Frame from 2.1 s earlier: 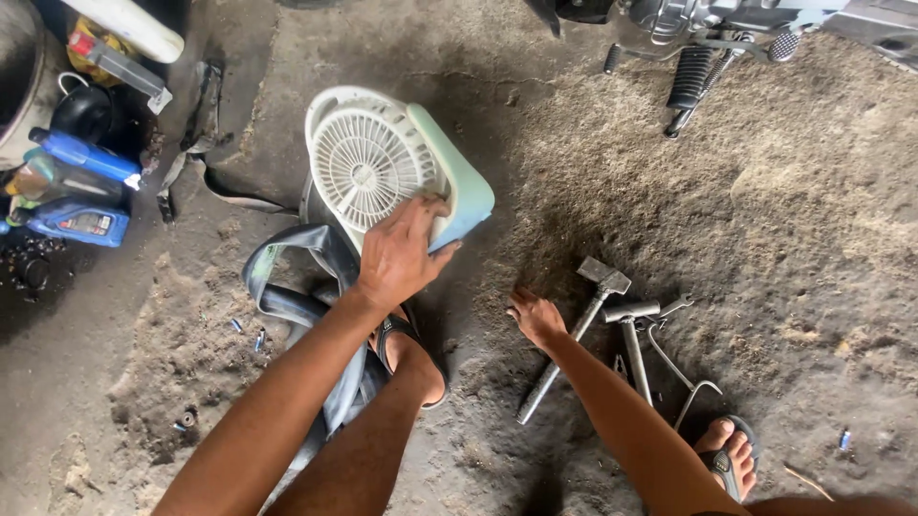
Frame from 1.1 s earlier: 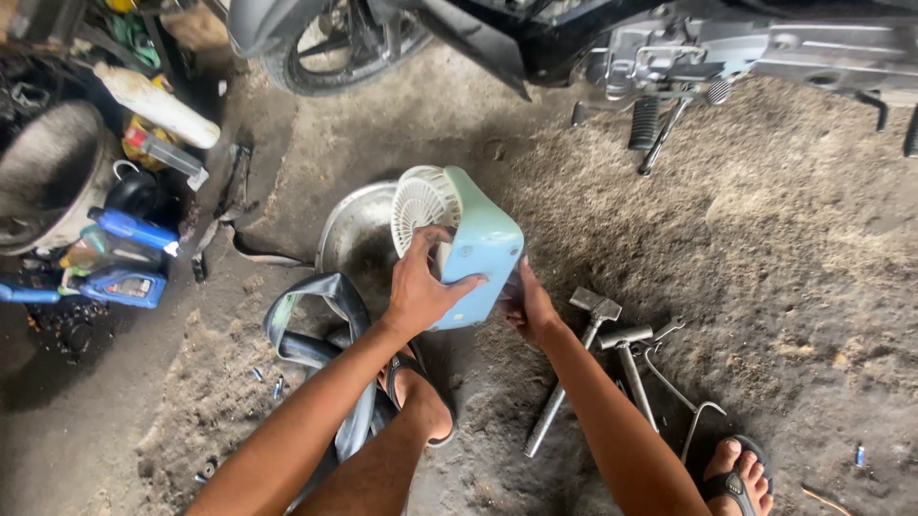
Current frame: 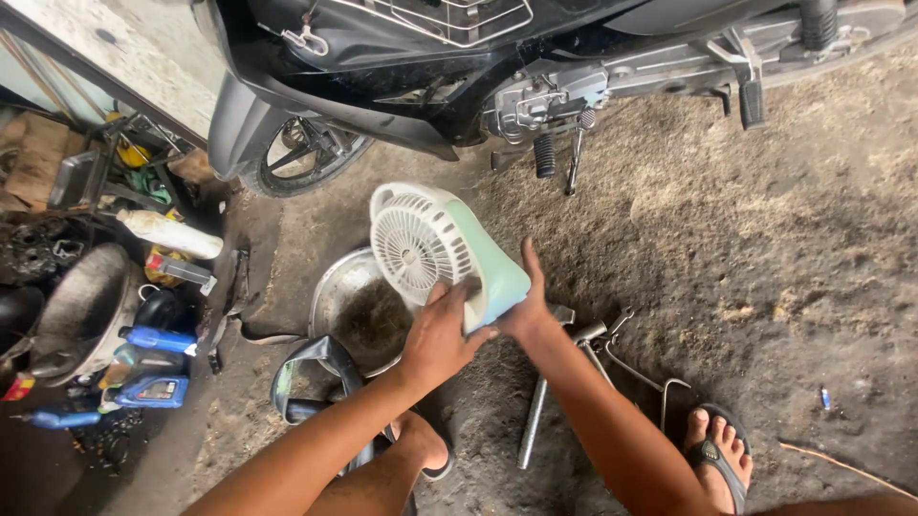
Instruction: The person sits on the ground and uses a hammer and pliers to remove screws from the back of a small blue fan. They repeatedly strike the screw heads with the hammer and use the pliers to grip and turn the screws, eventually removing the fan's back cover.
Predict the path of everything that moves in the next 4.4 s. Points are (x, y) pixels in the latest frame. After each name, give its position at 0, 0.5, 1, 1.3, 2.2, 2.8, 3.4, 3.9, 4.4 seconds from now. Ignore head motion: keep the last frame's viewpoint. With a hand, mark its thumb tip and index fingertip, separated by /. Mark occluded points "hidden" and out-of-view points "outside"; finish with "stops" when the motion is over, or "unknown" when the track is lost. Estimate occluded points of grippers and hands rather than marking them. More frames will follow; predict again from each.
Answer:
small white and blue fan: (445, 258) (387, 258) (341, 245) (378, 263) (430, 297) (422, 298) (425, 300) (429, 300) (433, 301)
thin metal nail: hidden hidden hidden (476, 260) (472, 275) (474, 286) stops
left hand: (487, 329)/(475, 284) (439, 328)/(437, 300) (418, 299)/(429, 263) (427, 303)/(396, 264) (453, 326)/(433, 295) (460, 330)/(439, 291) stops
right hand: (521, 233)/(470, 249) (485, 259)/(463, 266) (465, 290)/(462, 290) (474, 277)/(475, 269) (471, 275)/(472, 273) (477, 289)/(479, 289) (476, 278)/(481, 283) (477, 284)/(486, 292) (478, 280)/(487, 294)

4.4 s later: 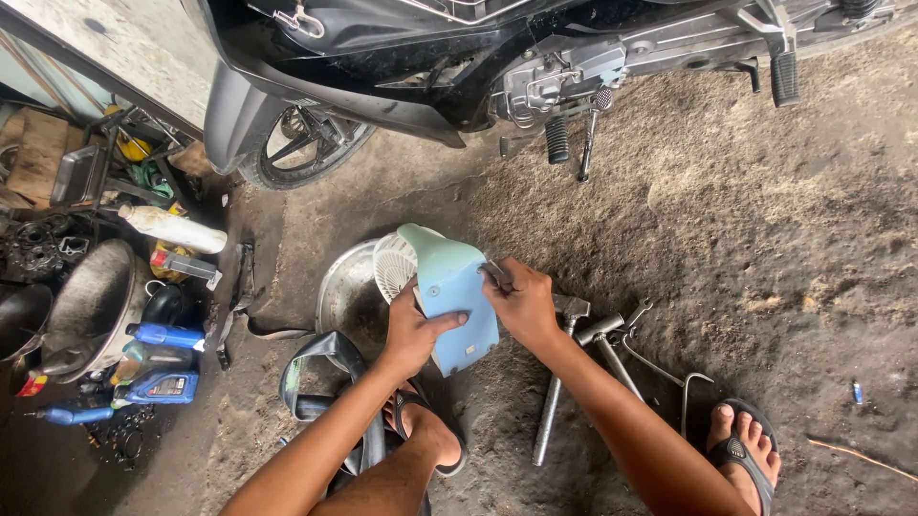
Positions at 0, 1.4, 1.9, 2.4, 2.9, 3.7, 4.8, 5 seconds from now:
small white and blue fan: (439, 294) (459, 296) (459, 297) (421, 295) (423, 297) (443, 303) (418, 283) (417, 286)
thin metal nail: (488, 272) (493, 261) (510, 250) hidden hidden (460, 272) (507, 301) hidden
left hand: (471, 325)/(450, 287) (470, 326)/(454, 290) (466, 324)/(450, 291) (441, 315)/(418, 290) (444, 321)/(419, 297) (449, 327)/(434, 298) (484, 339)/(463, 290) (488, 348)/(460, 293)
right hand: (486, 270)/(496, 284) (483, 272)/(490, 267) (499, 260)/(509, 270) (510, 333)/(514, 333) (514, 330)/(513, 335) (461, 288)/(475, 280) (513, 299)/(515, 316) (516, 299)/(518, 344)

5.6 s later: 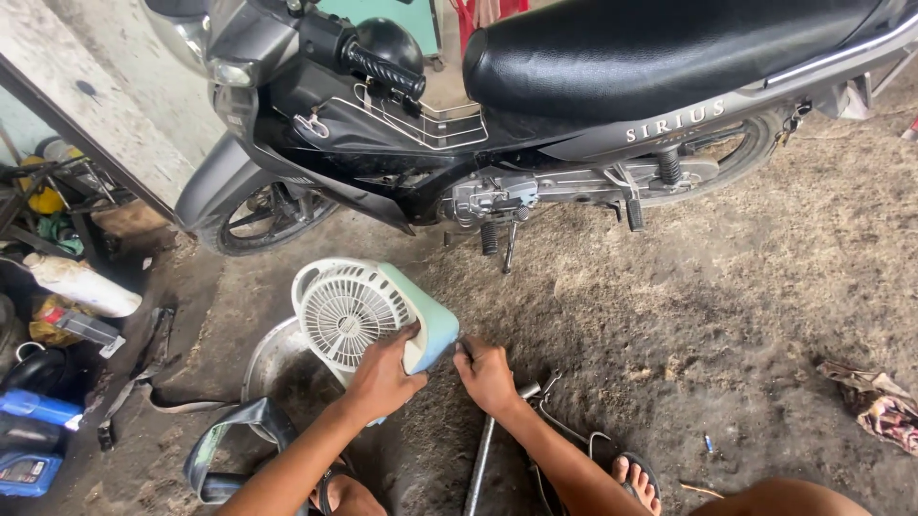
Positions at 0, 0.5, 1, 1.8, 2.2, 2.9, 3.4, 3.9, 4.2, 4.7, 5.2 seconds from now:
small white and blue fan: (376, 324) (374, 333) (401, 370) (393, 377) (392, 370) (395, 356) (397, 359) stops
dark-handled pliers: (533, 467) (533, 467) (533, 467) (533, 467) (527, 450) (500, 399) (492, 399) stops
left hand: (420, 376)/(419, 330) (422, 376)/(420, 334) (430, 388)/(417, 356) (410, 384)/(407, 366) (421, 386)/(408, 360) (416, 381)/(412, 352) (417, 381)/(408, 348) (421, 384)/(416, 354) (421, 385)/(416, 352) (423, 388)/(420, 361) (427, 390)/(427, 373)
right hand: (458, 340)/(458, 360) (454, 357)/(469, 357) (439, 346)/(458, 336) (528, 498)/(538, 486) (517, 440)/(530, 440) (514, 402)/(506, 413) (508, 402)/(502, 423) stops

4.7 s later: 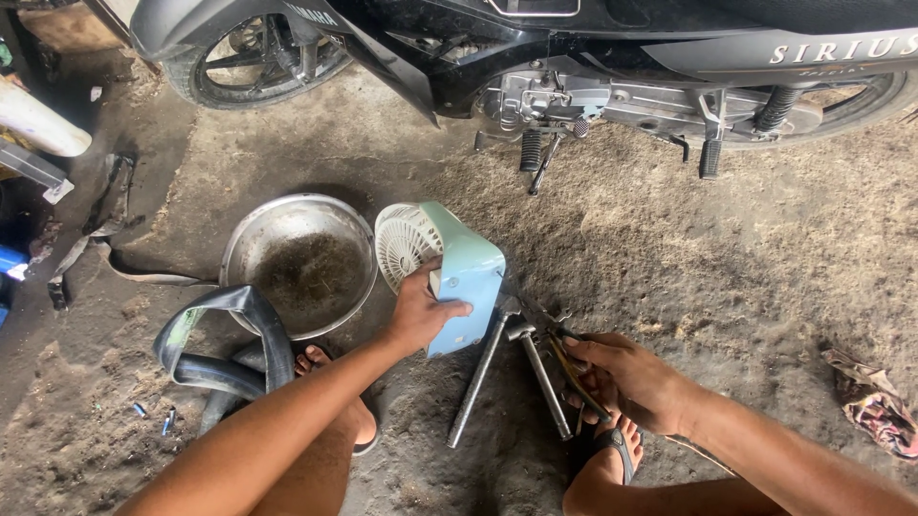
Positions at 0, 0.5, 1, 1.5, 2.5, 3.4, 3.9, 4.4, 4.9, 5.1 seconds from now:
small white and blue fan: (445, 275) (444, 277) (441, 278) (429, 303) (430, 281) (433, 282) (438, 285) (434, 265) (433, 293) (426, 297)
left hand: (465, 309)/(466, 278) (471, 311)/(473, 293) (466, 318)/(466, 300) (467, 324)/(453, 311) (462, 313)/(454, 279) (466, 312)/(457, 279) (464, 315)/(457, 277) (456, 313)/(463, 292) (461, 324)/(461, 306) (461, 335)/(455, 301)
right hand: (575, 341)/(566, 364) (577, 343)/(570, 366) (574, 369)/(580, 379) (597, 346)/(592, 339) (552, 349)/(555, 361) (559, 340)/(562, 363) (561, 335)/(576, 366) (572, 343)/(577, 376) (561, 362)/(565, 378) (552, 378)/(564, 396)

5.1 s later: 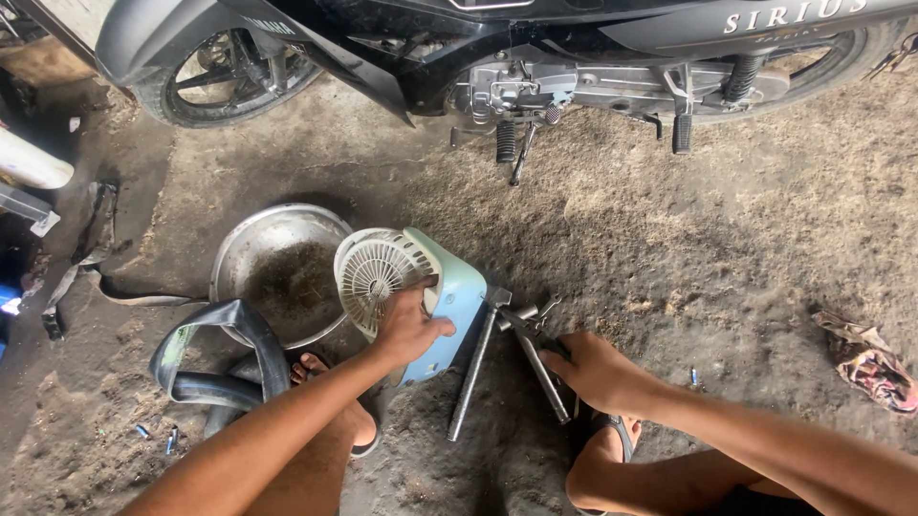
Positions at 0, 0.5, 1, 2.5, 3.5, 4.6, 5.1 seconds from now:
small white and blue fan: (413, 298) (411, 323) (412, 338) (418, 294) (393, 251) (394, 309) (383, 316)
dark-handled pliers: (536, 340) (534, 335) (531, 325) hidden (525, 396) stops
left hand: (451, 333)/(443, 299) (451, 335)/(441, 312) (446, 339)/(436, 322) (434, 308)/(420, 281) (436, 303)/(419, 260) (431, 315)/(417, 293) (413, 372)/(425, 347)
right hand: (541, 367)/(556, 384) (549, 359)/(562, 351) (577, 345)/(576, 345) (517, 370)/(534, 372) (471, 271)/(482, 300) (480, 271)/(458, 262) (475, 295)/(453, 256)

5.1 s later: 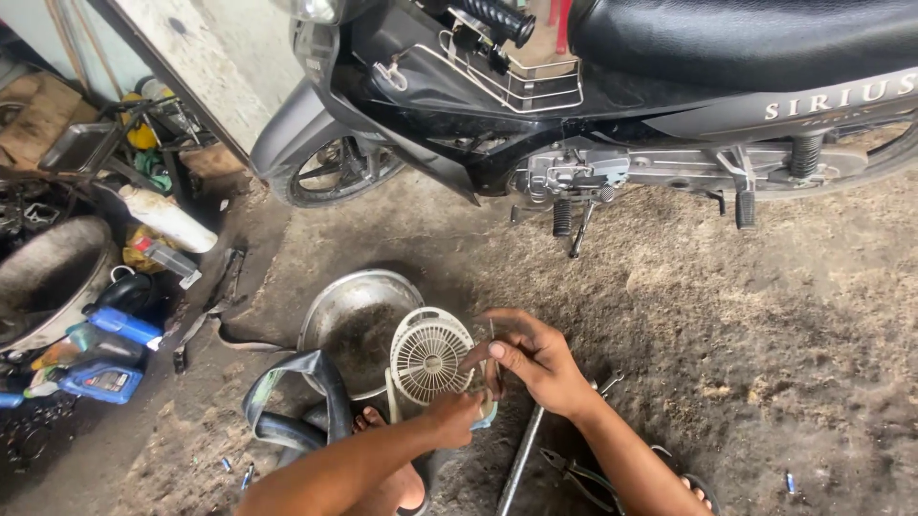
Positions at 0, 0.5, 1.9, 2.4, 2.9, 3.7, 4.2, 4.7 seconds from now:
small white and blue fan: (438, 365) (438, 390) (428, 400) stops
thin metal nail: (492, 330) hidden hidden (534, 404) stops
metal hammer with cylindrical head: (578, 390) (578, 390) (564, 453) (585, 433) (577, 417) (570, 420) (569, 412) (568, 421)
left hand: (458, 424)/(472, 402) (455, 447)/(471, 423) (532, 406)/(532, 416) (537, 404)/(536, 417) (546, 409)/(548, 421) stops
right hand: (494, 352)/(480, 316) (506, 322)/(492, 297) (567, 488)/(576, 468) (572, 441)/(580, 444) (569, 427)/(578, 427) (572, 440)/(583, 437) (568, 432)/(581, 433) (571, 442)/(584, 439)

